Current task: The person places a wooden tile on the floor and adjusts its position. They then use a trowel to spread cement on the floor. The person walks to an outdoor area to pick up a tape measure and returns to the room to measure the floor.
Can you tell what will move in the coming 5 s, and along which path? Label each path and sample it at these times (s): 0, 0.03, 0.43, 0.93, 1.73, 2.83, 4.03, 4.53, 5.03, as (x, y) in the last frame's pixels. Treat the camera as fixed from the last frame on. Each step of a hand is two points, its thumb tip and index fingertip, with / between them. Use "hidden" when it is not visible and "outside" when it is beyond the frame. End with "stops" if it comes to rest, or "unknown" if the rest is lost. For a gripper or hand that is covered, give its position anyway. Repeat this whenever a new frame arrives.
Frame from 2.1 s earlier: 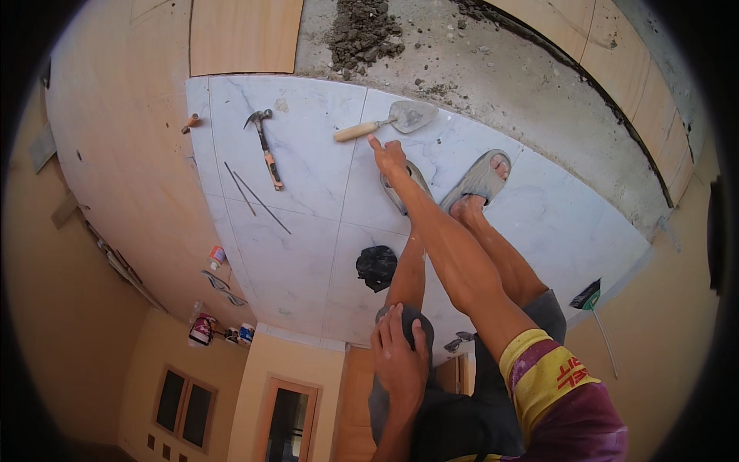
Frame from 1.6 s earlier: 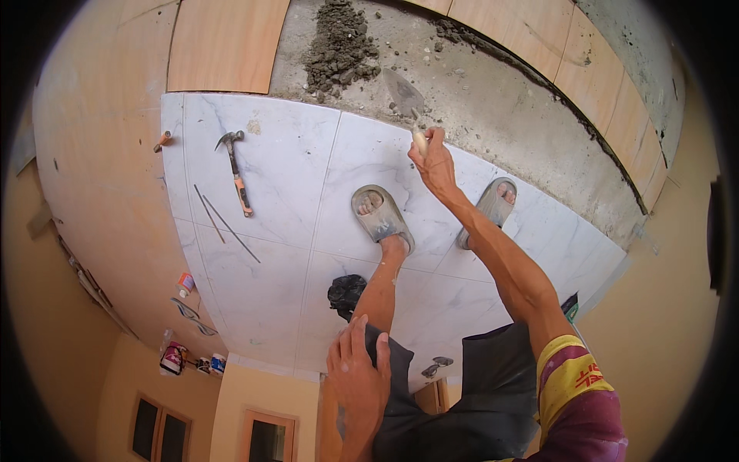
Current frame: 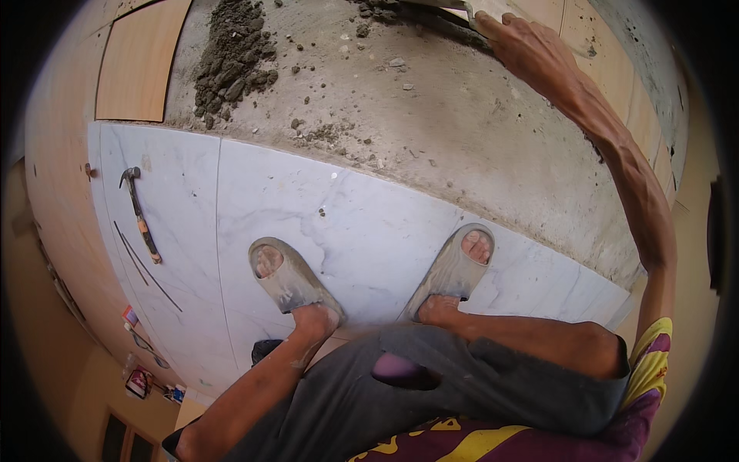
wooden-handled trowel: (448, 6) (447, 7) (511, 46) (542, 61) (509, 67) (416, 72) outside (274, 22) (279, 34)
left hand: (324, 320)/(321, 318) (324, 318)/(321, 316) (258, 332)/(248, 300) (258, 289)/(260, 269) (295, 276)/(299, 257) (296, 270)/(300, 256) (299, 272)/(304, 258) (299, 285)/(304, 269) (296, 284)/(301, 267)
right hand: (493, 38)/(484, 25) (495, 41)/(486, 28) (544, 85)/(536, 72) (568, 99)/(560, 85) (545, 114)/(545, 106) (417, 99)/(402, 110) (317, 15)/outside (316, 2)/outside (295, 7)/(281, 8)

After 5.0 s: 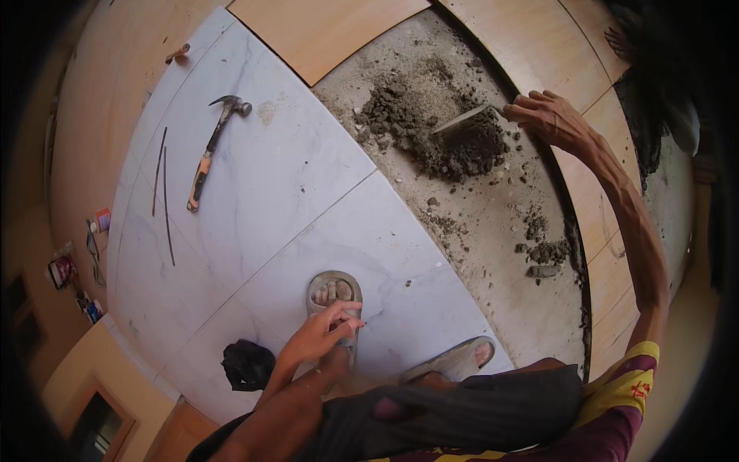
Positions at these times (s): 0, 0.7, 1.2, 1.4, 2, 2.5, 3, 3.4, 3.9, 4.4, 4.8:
wooden-handled trowel: (471, 117) (391, 65) (413, 61) (469, 150) (494, 101) (473, 94) (505, 170) (518, 195) (421, 192) (428, 213) (488, 235)
left hand: (353, 324)/(357, 309) (321, 249)/(326, 237) (341, 212)/(346, 204) (327, 242)/(331, 233) (335, 268)/(338, 259) (346, 288)/(349, 278) (337, 304)/(338, 291) (347, 304)/(348, 289) stops
right hand: (507, 117)/(498, 107) (428, 79)/(421, 72) (460, 71)/(456, 68) (505, 146)/(500, 141) (516, 141)/(517, 126) (514, 118)/(514, 108) (540, 174)/(537, 166) (546, 209)/(544, 199) (438, 214)/(435, 230) (442, 246)/(436, 254) (484, 255)/(469, 263)

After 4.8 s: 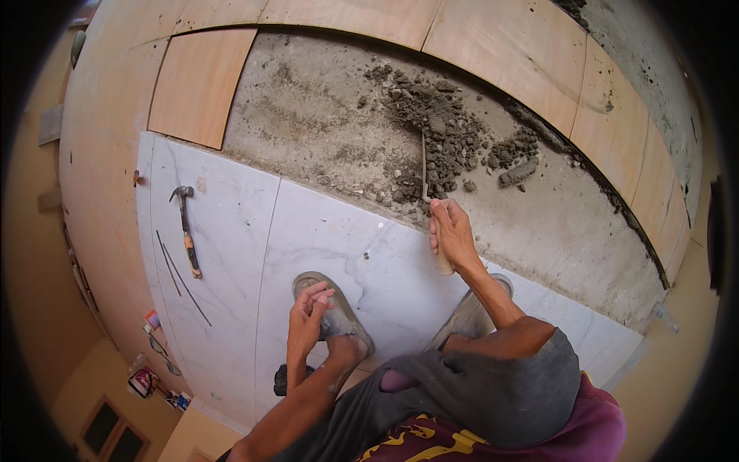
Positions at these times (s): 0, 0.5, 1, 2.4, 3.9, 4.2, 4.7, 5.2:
wooden-handled trowel: (424, 173) (435, 126) (420, 97) (558, 162) (393, 208) (450, 210) (491, 211) (457, 167)
right hand: (427, 195)/(423, 210) (433, 152)/(427, 166) (427, 122)/(421, 135) (575, 192)/(581, 187) (419, 216)/(424, 236) (470, 225)/(471, 244) (503, 235)/(494, 252) (464, 195)/(455, 211)

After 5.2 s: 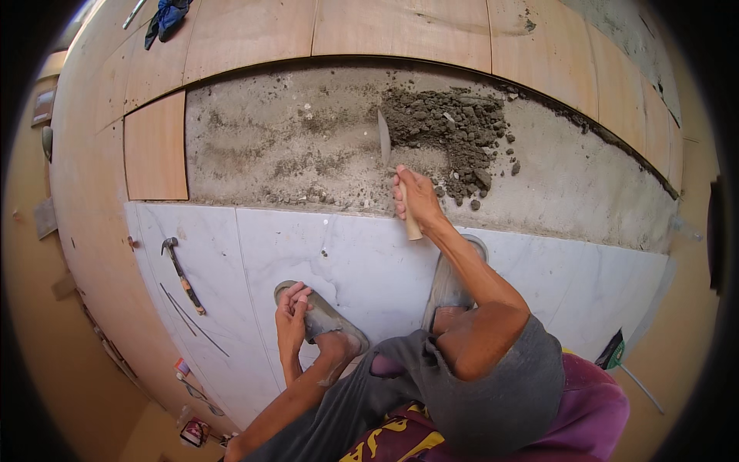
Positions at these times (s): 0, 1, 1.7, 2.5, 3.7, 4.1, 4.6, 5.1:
wooden-handled trowel: (385, 143) (274, 101) (434, 109) (466, 143) (358, 204) (318, 200) (244, 158) (285, 155)
left hand: (304, 294)/(302, 282) (309, 295)/(307, 283) (299, 293)/(298, 283) (300, 294)/(298, 283) (307, 296)/(305, 284) (309, 298)/(306, 285) (304, 306)/(302, 293) (304, 313)/(303, 299)
right hand: (401, 167)/(398, 185) (290, 112)/(291, 128) (452, 129)/(446, 143) (470, 162)/(463, 178) (384, 194)/(406, 210) (340, 183)/(366, 193) (265, 151)/(266, 139) (325, 133)/(311, 130)

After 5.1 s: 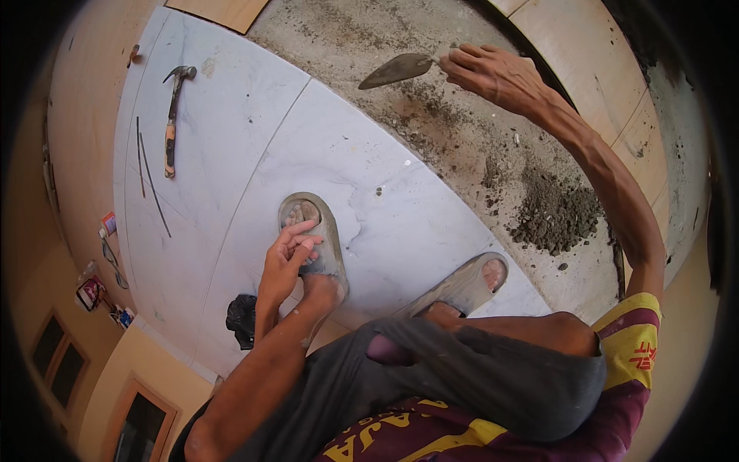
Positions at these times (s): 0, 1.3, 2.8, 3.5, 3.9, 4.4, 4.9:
wooden-handled trowel: (404, 68) (481, 206) (558, 217) (582, 222) (575, 234) (543, 249) (502, 223)
left hand: (310, 242)/(311, 223) (313, 224)/(312, 208) (316, 216)/(312, 199) (315, 211)/(314, 196) stops
right hand: (463, 85)/(452, 71) (508, 228)/(499, 244) (548, 230)/(532, 237) (570, 236)/(551, 243) (565, 247)/(546, 255) (543, 273)/(538, 280) (517, 248)/(513, 254)

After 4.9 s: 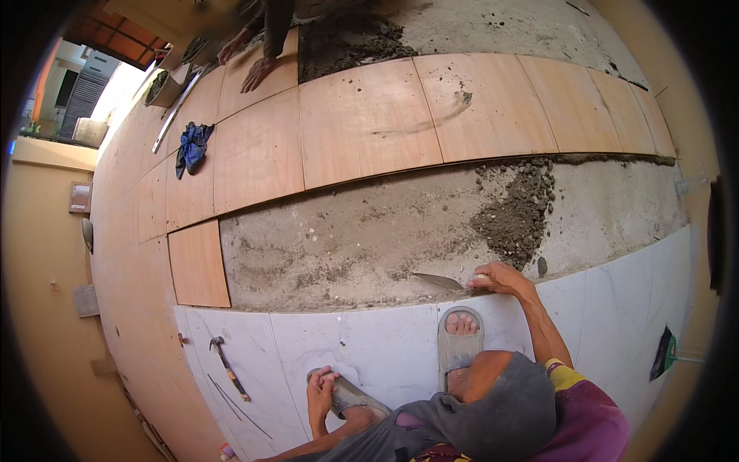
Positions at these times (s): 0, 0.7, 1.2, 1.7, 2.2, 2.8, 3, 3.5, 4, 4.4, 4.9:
wooden-handled trowel: (446, 283) (522, 264) (494, 252) (471, 255) (461, 254) (459, 258) stops
left hand: (330, 376)/(328, 367) (259, 358)/(261, 344) (322, 362)/(321, 347) (324, 371)/(320, 361) (330, 378)/(323, 378) (336, 378)/(330, 379) (334, 378)/(327, 378) (328, 380)/(320, 377) (325, 378)/(316, 376) (325, 380)/(315, 378) (328, 382)/(322, 378)
right hand: (471, 284)/(485, 286) (537, 276)/(543, 280) (504, 281)/(511, 275) (496, 277)/(503, 265) (490, 271)/(495, 260) (487, 272)/(491, 260) (486, 272)/(490, 259) (481, 276)/(487, 263) (477, 277)/(483, 264) (476, 278)/(482, 266) (479, 273)/(485, 260)

